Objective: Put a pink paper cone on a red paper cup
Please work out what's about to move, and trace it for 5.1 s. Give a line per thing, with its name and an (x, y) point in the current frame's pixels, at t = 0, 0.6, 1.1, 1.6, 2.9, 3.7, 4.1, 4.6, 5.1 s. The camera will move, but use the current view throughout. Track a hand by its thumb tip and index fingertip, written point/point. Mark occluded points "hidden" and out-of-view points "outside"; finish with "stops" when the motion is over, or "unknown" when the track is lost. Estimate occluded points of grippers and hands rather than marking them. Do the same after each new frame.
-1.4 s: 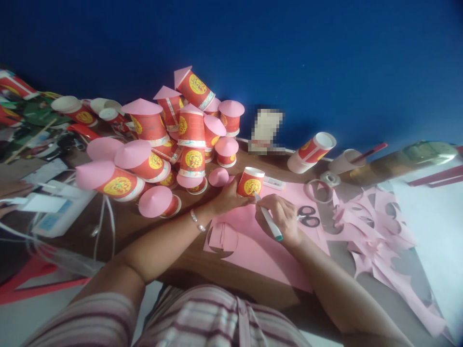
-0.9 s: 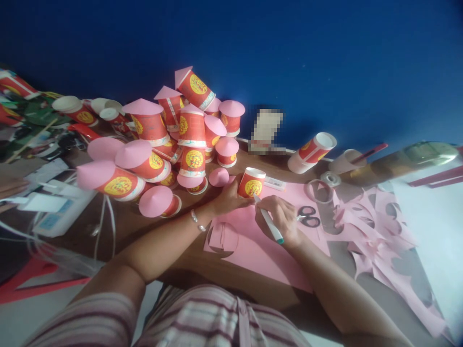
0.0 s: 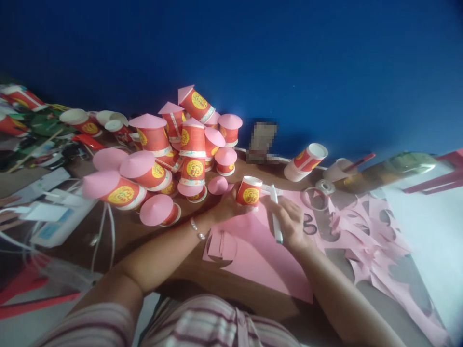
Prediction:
white marker with teal end: (276, 215) (269, 151) (275, 160) (269, 234) (263, 226) stops
right hand: (270, 207)/(260, 197) (271, 157)/(261, 145) (276, 161)/(266, 151) (259, 214)/(255, 210) (254, 210)/(252, 209) stops

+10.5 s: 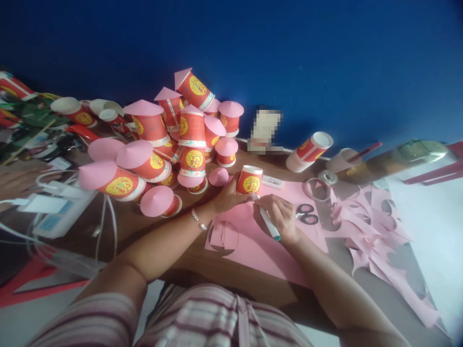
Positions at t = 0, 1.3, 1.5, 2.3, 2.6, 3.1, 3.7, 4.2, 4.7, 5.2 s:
white marker with teal end: (268, 221) (269, 222) (270, 220) (269, 217) (270, 216) (269, 217) (271, 216) (273, 221) (280, 196) (275, 191)
right hand: (256, 205)/(254, 205) (258, 204)/(256, 205) (260, 202)/(257, 203) (259, 200)/(256, 200) (260, 199)/(258, 200) (259, 200)/(256, 200) (262, 198)/(259, 199) (262, 202)/(259, 202) (271, 191)/(268, 183) (264, 187)/(264, 180)

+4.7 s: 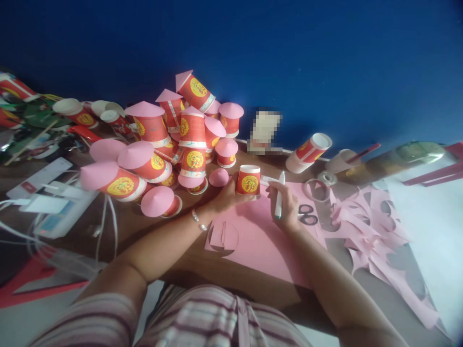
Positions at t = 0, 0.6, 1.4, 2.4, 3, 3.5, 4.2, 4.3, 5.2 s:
red paper cup: (248, 180) (248, 180) (252, 192) (248, 195) (242, 188) (243, 187) stops
white marker with teal end: (279, 197) (274, 191) (271, 195) (262, 198) (260, 197) (281, 214) (270, 230) (270, 228) (261, 227)
left hand: (262, 196)/(260, 180) (259, 195)/(255, 177) (260, 205)/(253, 174) (254, 189)/(256, 178) (246, 178)/(245, 177) unknown
right hand: (270, 192)/(267, 184) (264, 188)/(264, 181) (261, 197)/(260, 190) (248, 205)/(255, 197) (250, 204)/(250, 190) (264, 205)/(264, 204) (254, 216)/(253, 216) (254, 214)/(253, 214) (248, 219)/(245, 212)

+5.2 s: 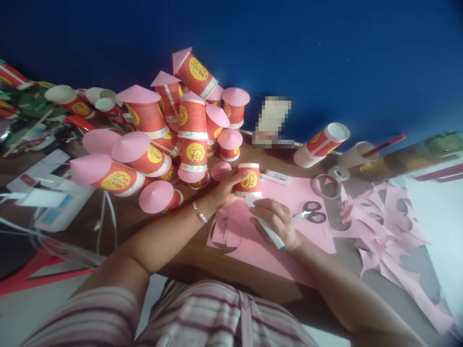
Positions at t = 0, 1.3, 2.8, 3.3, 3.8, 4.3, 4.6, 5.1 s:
red paper cup: (248, 180) (248, 181) (243, 177) (244, 176) (255, 209) stops
white marker with teal end: (267, 227) (268, 227) (280, 190) (293, 189) (309, 194) (293, 193) (326, 225) hidden
left hand: (248, 170)/(258, 174) (248, 171)/(258, 173) (238, 168)/(246, 162) (240, 166)/(247, 160) (254, 209)/(260, 185) (255, 179)/(256, 175) (253, 180)/(254, 175) (258, 188)/(263, 182)
right hand: (253, 218)/(249, 211) (251, 220)/(247, 213) (270, 184)/(257, 180) (273, 180)/(265, 175) (269, 182)/(269, 177) (263, 185)/(259, 174) (277, 184)/(269, 177) (271, 189)/(266, 189)

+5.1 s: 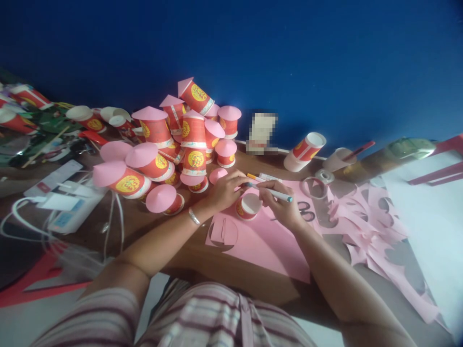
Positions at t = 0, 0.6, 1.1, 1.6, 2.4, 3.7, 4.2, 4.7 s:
white marker with teal end: (276, 194) (267, 184) (262, 186) (264, 185) (264, 185) (264, 185) hidden hidden
white glue stick: (266, 177) (266, 177) (266, 177) (266, 177) (269, 170) (270, 169) (259, 186) (268, 182)
left hand: (250, 188)/(254, 183) (249, 185)/(252, 180) (237, 189)/(249, 179) (229, 208)/(240, 198) (233, 214)/(241, 196) (235, 207)/(241, 189) (248, 184)/(251, 177) (247, 186)/(253, 182)
right hand: (261, 188)/(257, 189) (264, 182)/(264, 181) (269, 190)/(267, 189) (275, 181)/(274, 188) (275, 180)/(273, 182) (276, 175)/(275, 172) (268, 187)/(262, 186) (274, 184)/(274, 183)

